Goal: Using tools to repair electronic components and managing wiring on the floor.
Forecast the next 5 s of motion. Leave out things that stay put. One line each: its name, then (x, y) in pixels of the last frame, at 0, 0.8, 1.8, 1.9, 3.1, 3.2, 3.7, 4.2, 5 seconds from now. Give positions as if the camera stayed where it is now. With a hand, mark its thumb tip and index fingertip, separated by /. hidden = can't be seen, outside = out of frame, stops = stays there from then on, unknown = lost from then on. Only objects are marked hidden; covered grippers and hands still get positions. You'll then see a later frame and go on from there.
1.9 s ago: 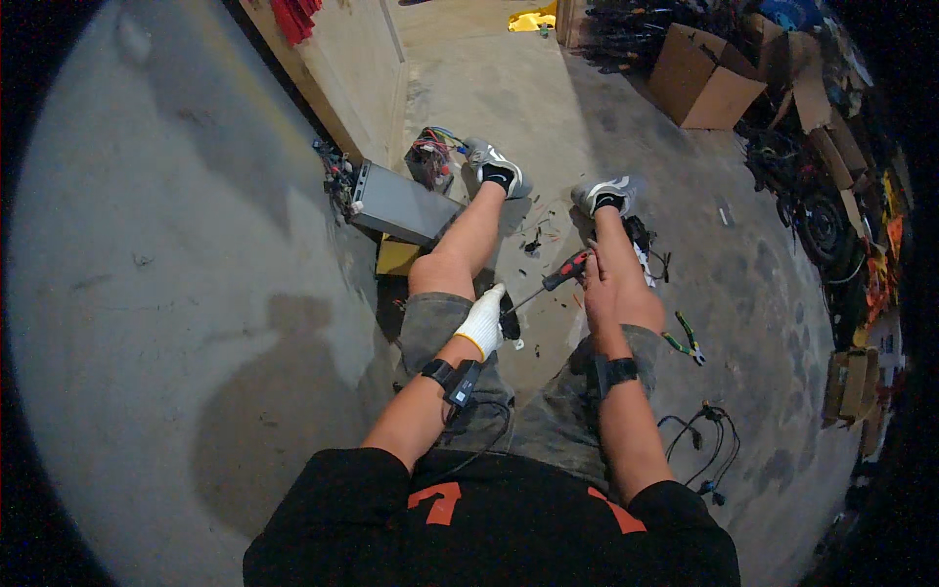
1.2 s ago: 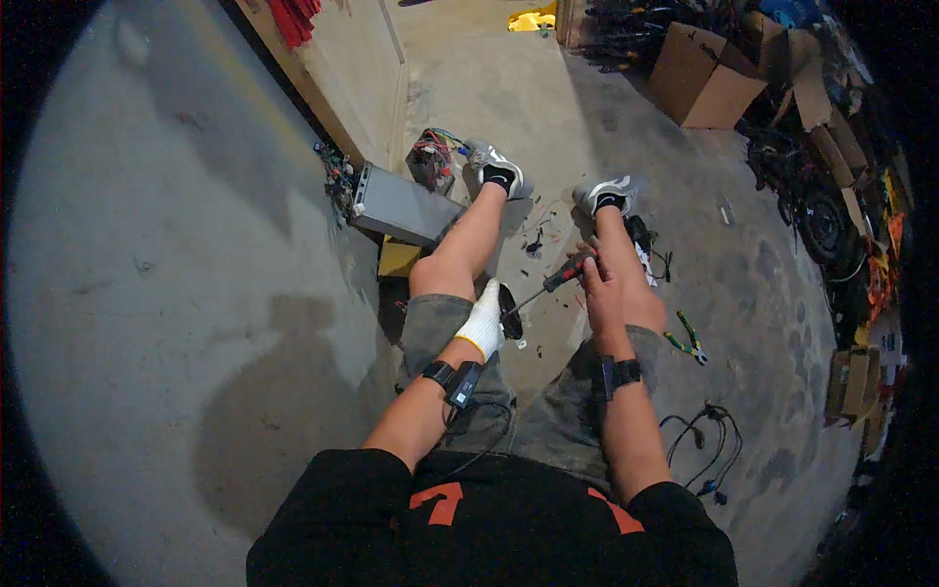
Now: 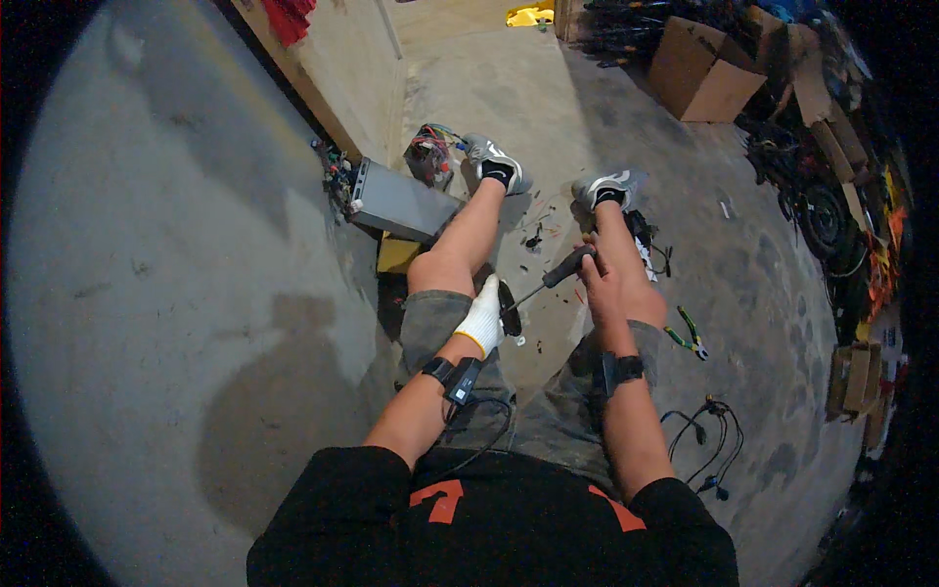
red and black screwdriver: (553, 277) (557, 283) (546, 277) (547, 278) (555, 304) (553, 301) (560, 302) (556, 293) (551, 305)
black electronic component with metal bracket: (508, 310) (510, 310) (504, 311) (505, 312) (520, 327) (518, 328) (512, 327) (509, 321) (519, 326)
left hand: (496, 274)/(507, 284) (496, 276)/(506, 286) (491, 277)/(501, 287) (489, 276)/(500, 287) (528, 308)/(531, 314) (526, 311)/(527, 313) (524, 312)/(522, 312) (514, 299)/(513, 303) (526, 306)/(528, 313)
right hand: (584, 256)/(590, 237) (582, 261)/(586, 244) (572, 262)/(577, 237) (570, 262)/(575, 237) (600, 269)/(589, 290) (595, 254)/(589, 281) (608, 258)/(593, 274) (596, 260)/(583, 259) (575, 275)/(564, 250)

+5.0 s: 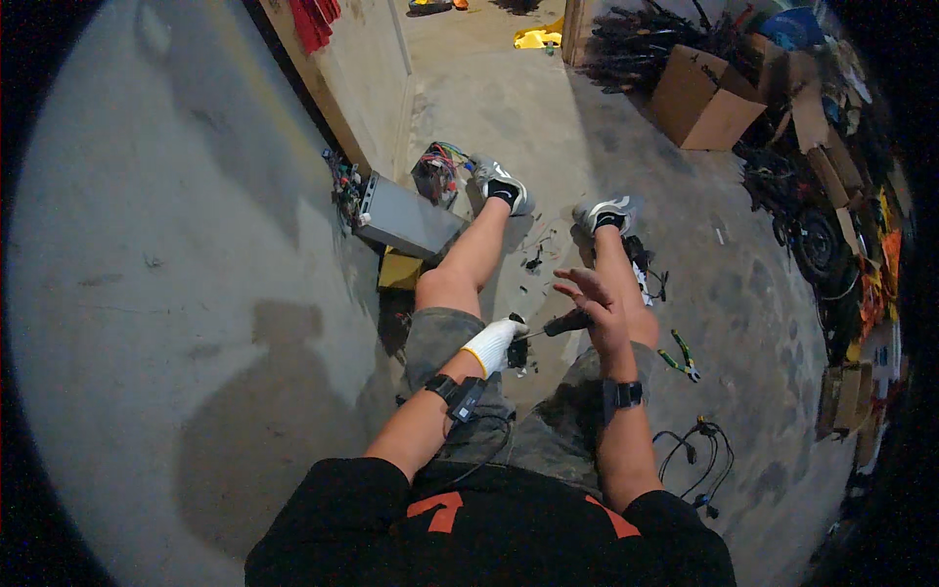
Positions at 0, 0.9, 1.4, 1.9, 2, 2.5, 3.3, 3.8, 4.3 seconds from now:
red and black screwdriver: (555, 326) (552, 322) (557, 323) (569, 322) (580, 316) hidden hidden hidden (560, 322)
black electronic component with metal bracket: (518, 345) (522, 354) (517, 350) (518, 341) (515, 342) (515, 338) (522, 326) (521, 327) (519, 314)
left hand: (526, 326)/(527, 333) (533, 335)/(535, 340) (527, 333)/(529, 335) (527, 328)/(526, 330) (525, 327)/(522, 329) (522, 320)/(519, 326) (507, 297)/(522, 307) (499, 300)/(523, 310) (498, 284)/(525, 287)
right hand: (578, 297)/(569, 273) (587, 265)/(577, 279) (600, 277)/(587, 288) (619, 283)/(604, 293) (636, 278)/(621, 282) (523, 303)/(532, 301) (541, 370)/(540, 370) (533, 361)/(535, 356) (556, 277)/(558, 280)

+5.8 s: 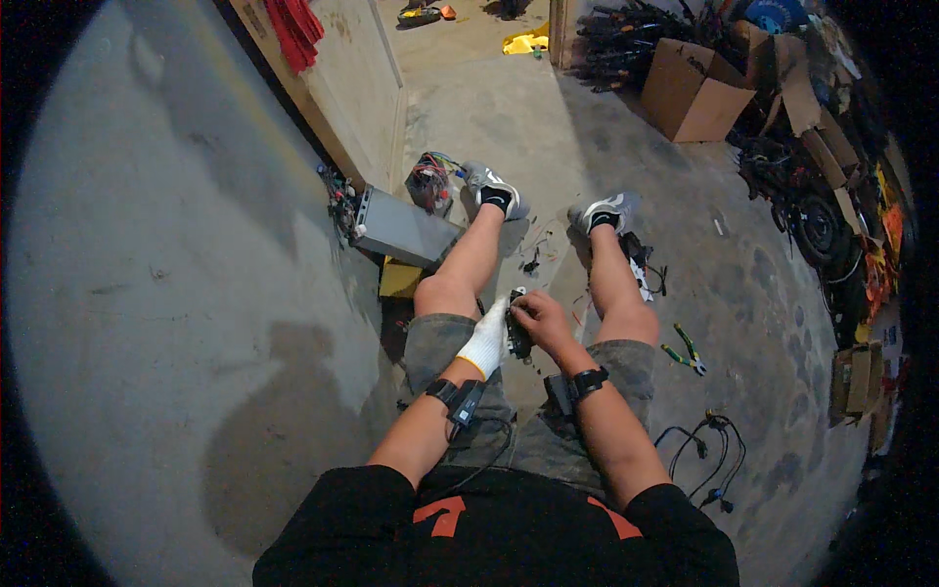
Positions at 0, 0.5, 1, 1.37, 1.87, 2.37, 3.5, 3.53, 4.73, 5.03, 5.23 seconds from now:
red and black screwdriver: hidden hidden hidden hidden hidden hidden hidden hidden (551, 293) (569, 281) (559, 282)
right hand: (516, 311)/(517, 304) (520, 309)/(521, 302) (518, 311)/(518, 305) (520, 312)/(519, 305) (520, 314)/(519, 307) (516, 314)/(516, 311) (508, 314)/(508, 306) (510, 311)/(511, 305) (561, 281)/(594, 255) (578, 268)/(615, 250) (570, 271)/(609, 252)

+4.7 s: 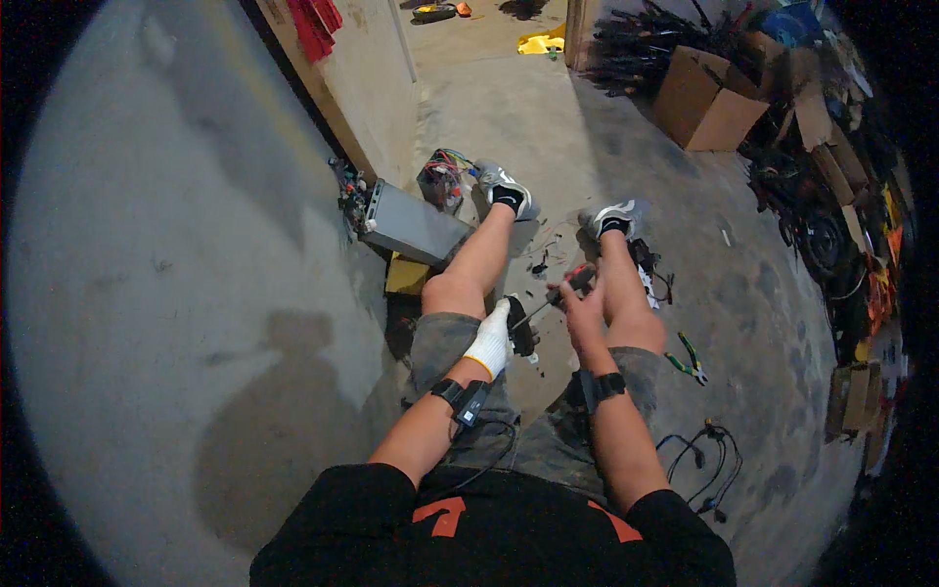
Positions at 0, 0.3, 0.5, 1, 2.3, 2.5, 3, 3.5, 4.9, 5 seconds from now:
red and black screwdriver: (555, 296) (573, 285) (563, 286) (563, 287) (562, 287) (560, 287) (562, 287) (551, 290) stops
right hand: (565, 284)/(598, 259) (583, 273)/(619, 256) (575, 276)/(613, 258) (574, 277)/(611, 258) (570, 277)/(605, 258) (568, 278)/(604, 260) (571, 277)/(606, 260) (555, 284)/(587, 258) (569, 283)/(583, 257) (572, 281)/(588, 256)

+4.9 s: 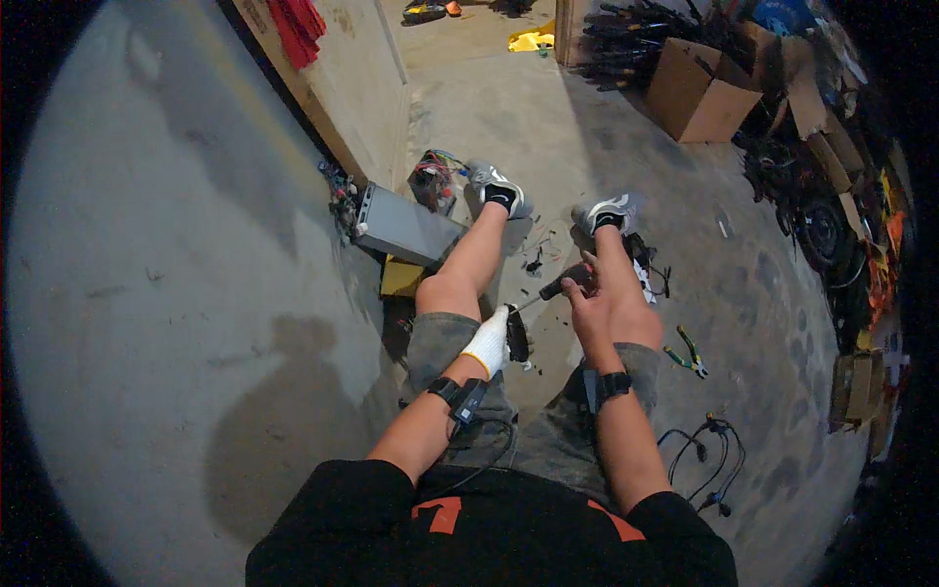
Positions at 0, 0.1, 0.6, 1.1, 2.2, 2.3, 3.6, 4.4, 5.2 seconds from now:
left hand: (503, 307)/(515, 317) (507, 307)/(518, 317) (506, 307)/(519, 320) (506, 305)/(521, 318) (497, 294)/(524, 297) (497, 294)/(524, 297) (488, 293)/(512, 297) (525, 325)/(504, 300) (522, 332)/(501, 314)
right hand: (568, 279)/(582, 253) (571, 277)/(588, 252) (559, 280)/(578, 255) (555, 285)/(579, 257) (574, 276)/(606, 252) (575, 276)/(607, 252) (578, 270)/(595, 249) (591, 269)/(601, 249) (593, 276)/(593, 261)

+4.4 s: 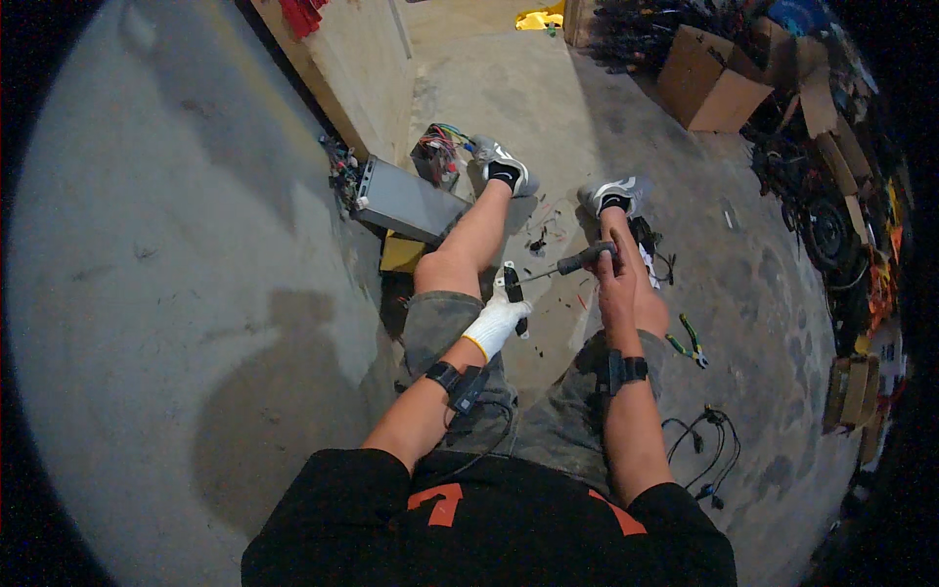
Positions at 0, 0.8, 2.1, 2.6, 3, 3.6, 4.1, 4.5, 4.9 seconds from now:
red and black screwdriver: (566, 266) (568, 271) (561, 280) (563, 275) (552, 275) (557, 287) (558, 283) (557, 290) (550, 277)
black electronic component with metal bracket: (515, 298) (512, 302) (505, 307) (510, 311) (495, 306) (488, 311) (505, 319) (495, 320) (496, 313)
left hand: (528, 307)/(507, 281) (524, 314)/(503, 295) (517, 315)/(500, 302) (520, 318)/(506, 310) (512, 320)/(513, 320) (505, 315)/(489, 279) (516, 319)/(514, 315) (503, 326)/(504, 319) (503, 317)/(503, 311)
right hand: (598, 252)/(608, 233) (599, 260)/(600, 244) (588, 260)/(591, 253) (592, 260)/(592, 253) (573, 268)/(577, 265) (573, 268)/(584, 277) (566, 279)/(580, 257) (566, 282)/(577, 272) (559, 273)/(572, 258)

